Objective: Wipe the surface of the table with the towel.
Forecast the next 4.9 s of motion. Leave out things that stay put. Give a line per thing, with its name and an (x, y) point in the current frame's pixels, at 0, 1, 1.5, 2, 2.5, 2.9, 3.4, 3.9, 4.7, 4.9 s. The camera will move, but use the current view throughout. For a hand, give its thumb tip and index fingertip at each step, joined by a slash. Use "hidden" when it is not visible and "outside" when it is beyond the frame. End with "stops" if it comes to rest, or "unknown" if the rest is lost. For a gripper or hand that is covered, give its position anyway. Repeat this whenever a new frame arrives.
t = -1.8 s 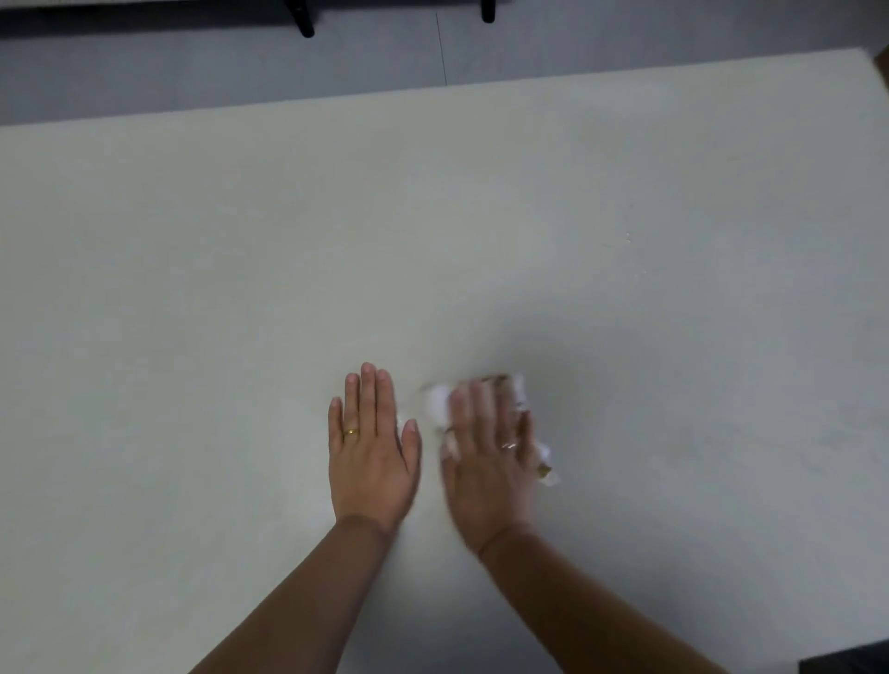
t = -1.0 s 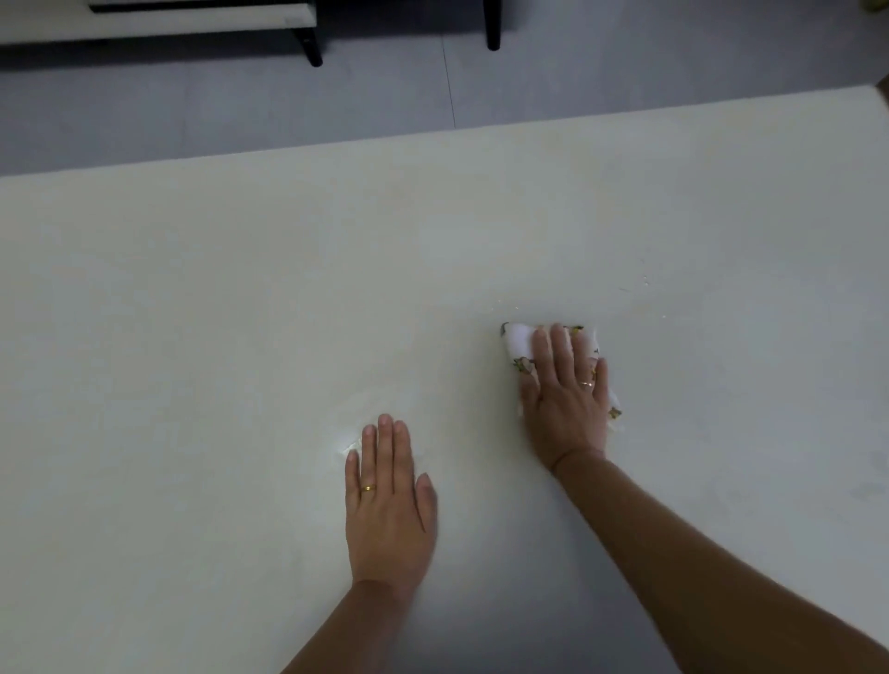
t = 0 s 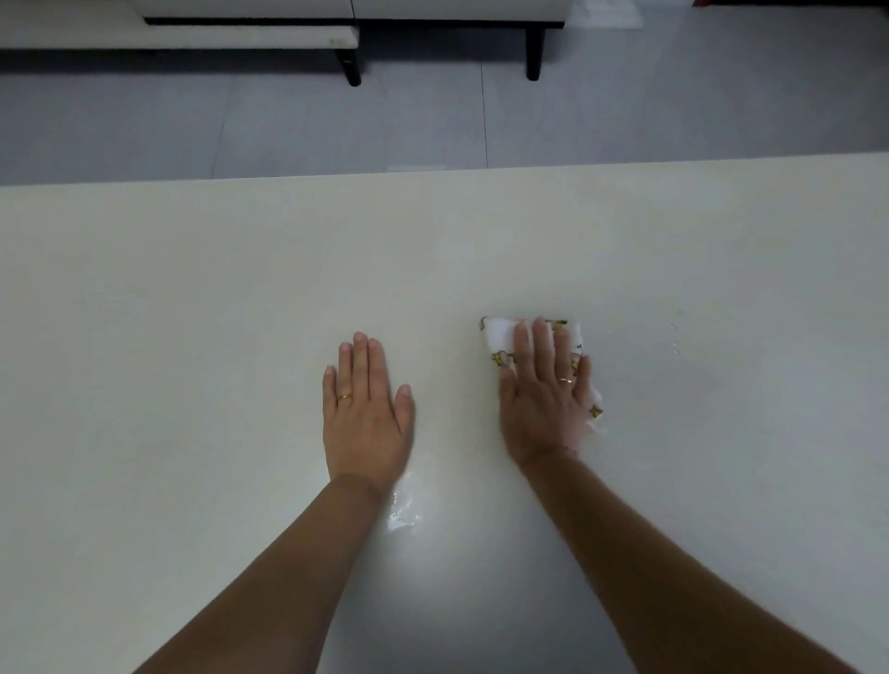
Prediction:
white patterned towel: (539, 364) (532, 274) (533, 233) (517, 199) (586, 195) (560, 242) (601, 302) (643, 374) (605, 486) (708, 490)
left hand: (399, 385)/(367, 341) (397, 383)/(368, 341) (424, 293)/(391, 254) (424, 294)/(391, 254) (425, 293)/(391, 253) (500, 355)/(469, 312) (505, 363)/(470, 319) (530, 413)/(491, 361) (534, 458)/(498, 398) (531, 462)/(491, 407)
right hand: (510, 368)/(526, 325) (498, 274)/(521, 239) (499, 233)/(520, 201) (485, 192)/(503, 164) (558, 191)/(578, 166) (541, 254)/(538, 218) (580, 316)/(575, 279) (621, 385)/(620, 342) (573, 508)/(580, 451) (678, 494)/(681, 443)

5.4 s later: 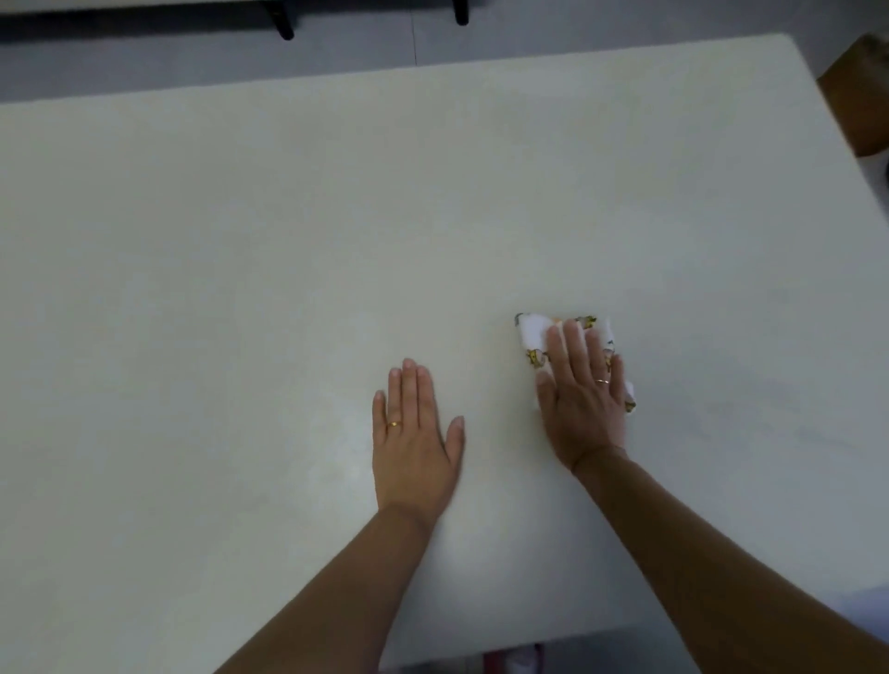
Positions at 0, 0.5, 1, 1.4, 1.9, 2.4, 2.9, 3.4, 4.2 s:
white patterned towel: (574, 363) (592, 416) (561, 477) (555, 550) (573, 584) (658, 573) (748, 528) (733, 471) (589, 441)
left hand: (454, 415)/(416, 369) (451, 416)/(414, 366) (480, 489)/(442, 434) (474, 490)/(437, 437) (508, 568)/(470, 501) (516, 566)/(475, 501) (569, 470)/(526, 421) (570, 476)/(526, 422) (510, 344)/(479, 304)
right hand: (546, 373)/(556, 329) (566, 439)/(571, 392) (535, 495)/(530, 445) (518, 570)/(525, 507) (537, 594)/(551, 531) (615, 568)/(649, 518) (699, 522)/(733, 478) (694, 467)/(712, 422) (575, 465)/(559, 411)

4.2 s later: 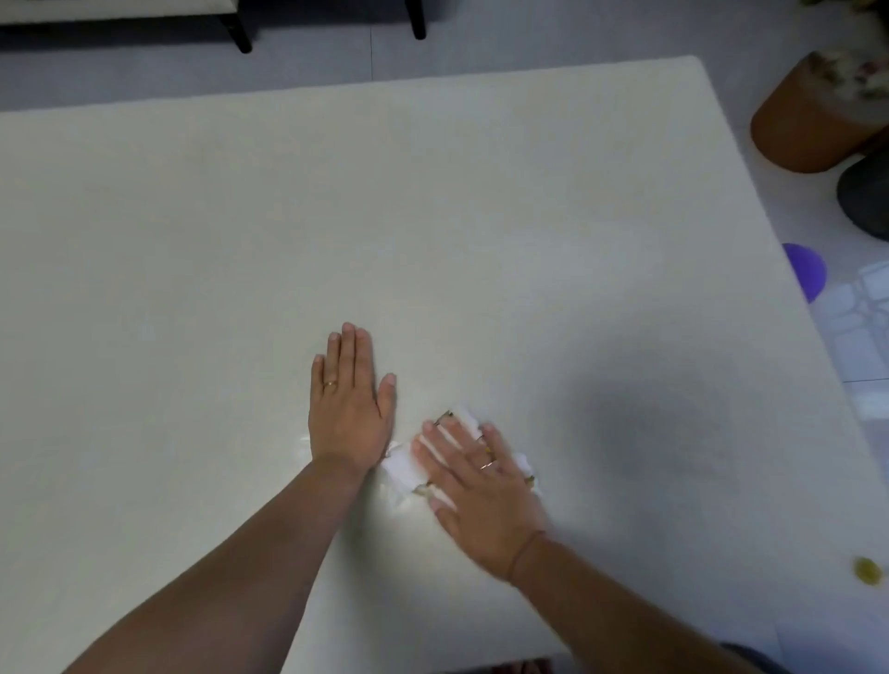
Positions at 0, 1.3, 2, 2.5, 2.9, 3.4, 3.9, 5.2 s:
white patterned towel: (457, 468) (531, 276) (447, 248) (416, 217) (455, 185) (449, 148) (445, 118) (511, 116)
left hand: (381, 369)/(352, 328) (380, 375)/(358, 336) (396, 252)/(370, 216) (392, 254)/(370, 223) (394, 216)/(365, 182) (399, 187)/(371, 156) (398, 188)/(371, 158) (452, 167)/(421, 133)
right hand: (439, 493)/(431, 437) (494, 272)/(528, 240) (421, 263)/(422, 226) (390, 230)/(389, 191) (425, 188)/(440, 151) (419, 150)/(433, 115) (415, 115)/(431, 85) (495, 129)/(493, 96)

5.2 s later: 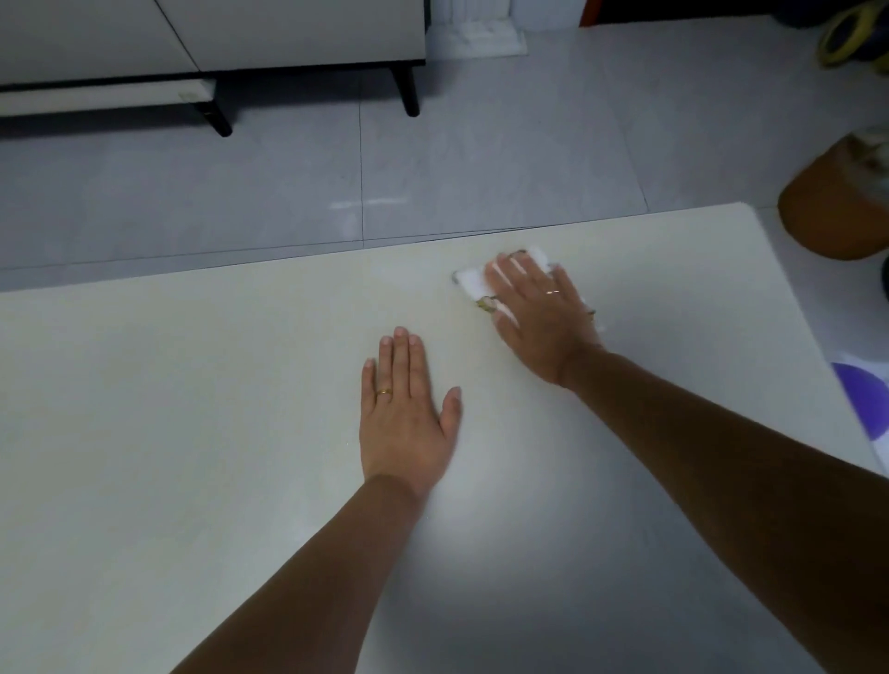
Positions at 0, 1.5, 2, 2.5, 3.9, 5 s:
white patterned towel: (522, 293) (606, 436) (613, 453) (662, 508) outside outside
left hand: (448, 383)/(407, 333) (501, 453)/(461, 395) (505, 460)/(457, 392) (585, 625)/(523, 553) outside/(610, 673) outside/(525, 664)
right hand: (503, 310)/(498, 267) (585, 457)/(580, 399) (591, 480)/(586, 418) (645, 545)/(633, 477) outside outside

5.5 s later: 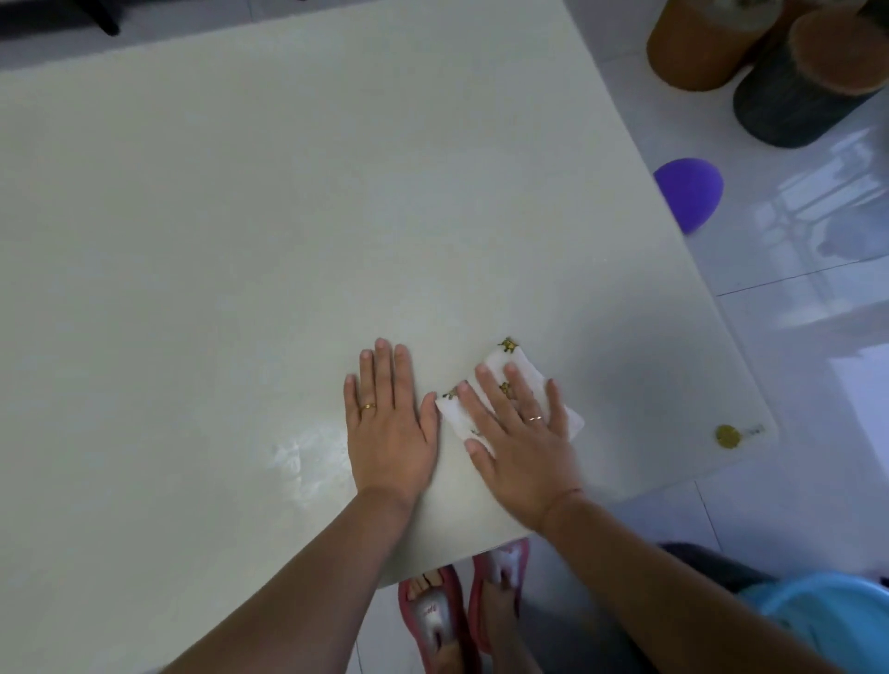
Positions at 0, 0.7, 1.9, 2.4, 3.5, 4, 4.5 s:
white patterned towel: (508, 402) (639, 422) (567, 327) (541, 255) (513, 142) (507, 87) (502, 48)
left hand: (423, 392)/(392, 345) (428, 389)/(392, 343) (501, 317)/(465, 276) (498, 317)/(464, 280) (447, 177)/(415, 141) (442, 116)/(408, 86) (442, 99)/(407, 70)
right hand: (472, 437)/(468, 382) (600, 425)/(616, 374) (535, 355)/(529, 308) (511, 287)/(502, 241) (492, 171)/(482, 128) (487, 107)/(480, 67) (483, 72)/(474, 35)

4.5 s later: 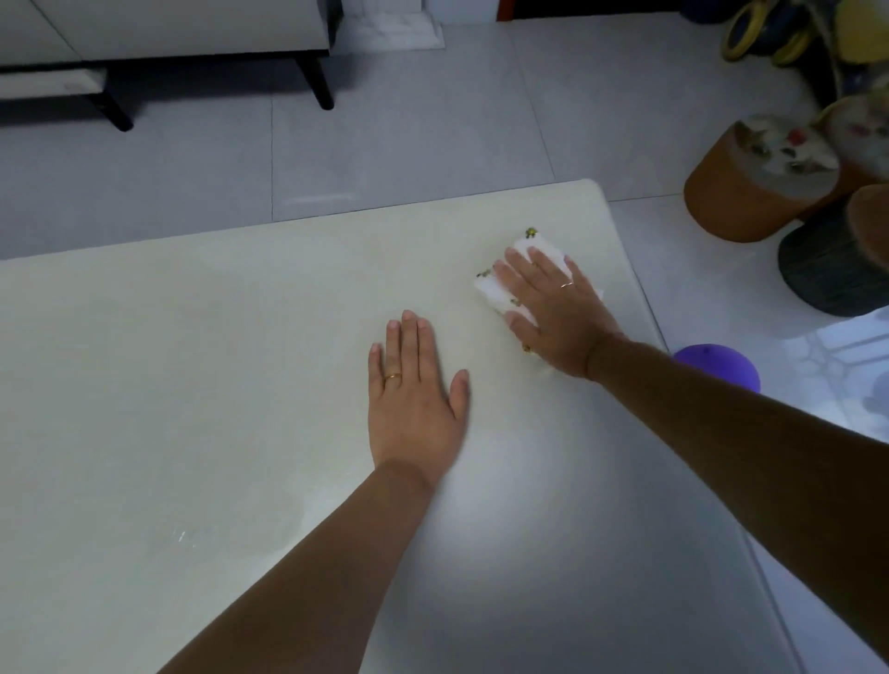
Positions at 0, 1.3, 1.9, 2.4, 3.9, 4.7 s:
white patterned towel: (538, 285) (564, 250) (648, 367) (677, 434) outside outside
left hand: (457, 366)/(415, 316) (517, 338)/(473, 287) (573, 482)/(521, 423) (577, 497)/(523, 433) outside/(592, 610) outside
right hand: (512, 309)/(504, 262) (531, 259)/(542, 215) (617, 379)/(625, 327) (635, 443)/(658, 389) outside/(757, 658) outside

